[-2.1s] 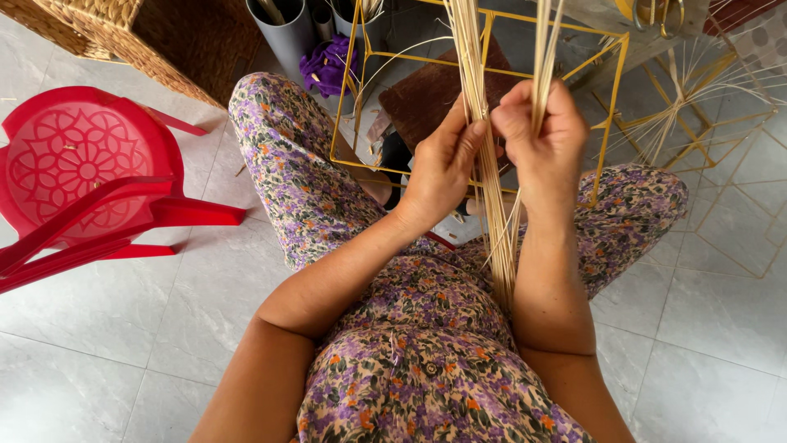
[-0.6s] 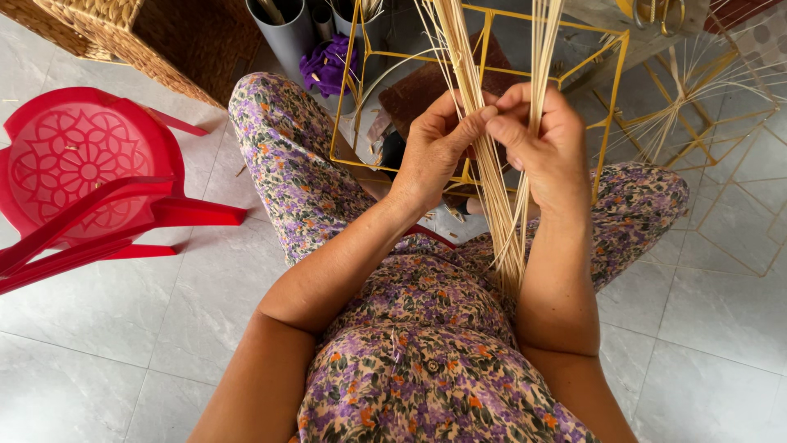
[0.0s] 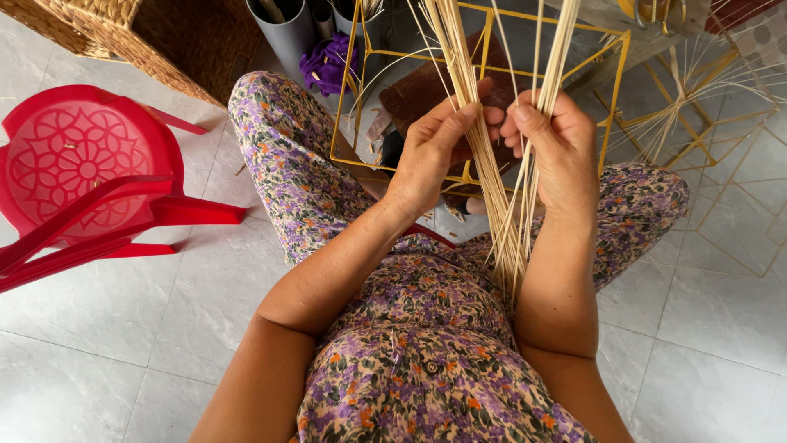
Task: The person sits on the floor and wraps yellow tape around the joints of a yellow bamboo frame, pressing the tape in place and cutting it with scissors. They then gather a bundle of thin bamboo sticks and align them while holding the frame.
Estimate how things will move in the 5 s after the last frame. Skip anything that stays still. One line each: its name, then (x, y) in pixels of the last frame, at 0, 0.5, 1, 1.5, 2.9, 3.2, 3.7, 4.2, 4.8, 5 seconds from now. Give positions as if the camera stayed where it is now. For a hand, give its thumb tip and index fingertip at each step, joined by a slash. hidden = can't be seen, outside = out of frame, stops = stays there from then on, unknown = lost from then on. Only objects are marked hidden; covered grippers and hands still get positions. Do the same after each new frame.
thick bundle of thin bamboo sticks: (472, 117) (474, 114) (468, 121) (465, 122) (453, 110) (459, 111) (444, 113) stops
small bundle of thin bamboo sticks: (544, 111) (590, 102) (525, 117) (536, 118) (531, 104) (522, 105) (528, 105) (533, 104) (522, 100) (520, 103)
left hand: (467, 110)/(486, 85) (473, 112)/(483, 90) (481, 116)/(483, 106) (480, 114)/(485, 103) (482, 80)/(476, 35) (479, 81)/(473, 29) (481, 89)/(485, 69) (478, 90)/(477, 88) (473, 88)/(476, 75) (476, 92)/(482, 79)
right hand: (520, 106)/(516, 105) (579, 92)/(559, 102) (480, 129)/(491, 119) (499, 123)/(503, 119) (504, 94)/(501, 91) (489, 95)/(488, 82) (499, 96)/(498, 91) (501, 96)/(507, 84) (496, 99)/(501, 91) (487, 96)/(495, 91)

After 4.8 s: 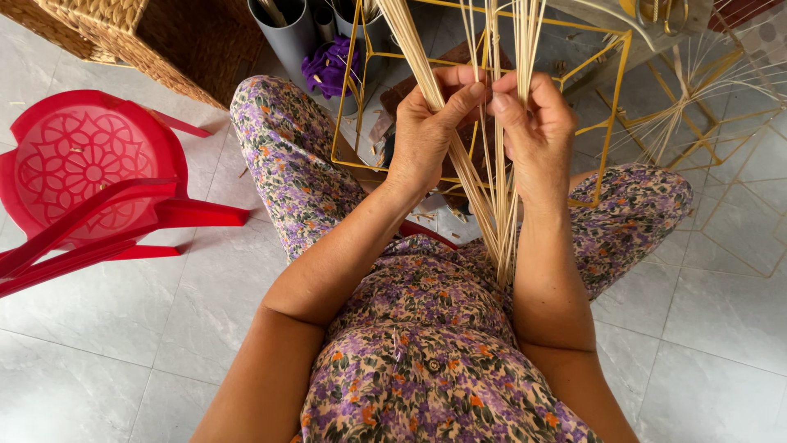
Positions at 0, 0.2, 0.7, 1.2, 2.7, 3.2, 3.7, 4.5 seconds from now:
thick bundle of thin bamboo sticks: (440, 111) (443, 111) (443, 112) (453, 112) hidden hidden outside hidden
small bundle of thin bamboo sticks: (523, 101) (520, 104) (524, 106) (524, 109) (645, 197) (646, 210) (657, 197) (555, 156)
right hand: (497, 100)/(501, 92) (488, 97)/(495, 92) (499, 103)/(498, 99) (501, 103)/(497, 100) (719, 156)/(701, 163) (716, 174)/(694, 180) (706, 170)/(685, 172) (550, 174)/(539, 164)

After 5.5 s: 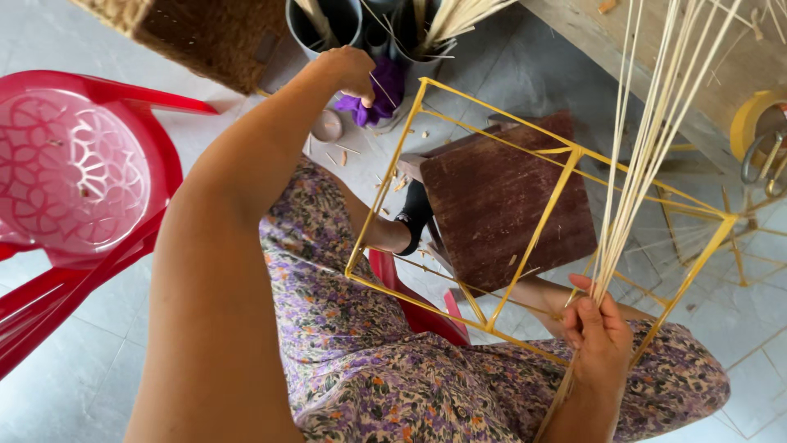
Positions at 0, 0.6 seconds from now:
small bundle of thin bamboo sticks: (611, 252) (622, 238)
purple cloth: (373, 92) (226, 88)
left hand: (365, 105)/(363, 82) (212, 67)/(212, 38)
right hand: (586, 299)/(577, 280) (594, 281)/(586, 262)

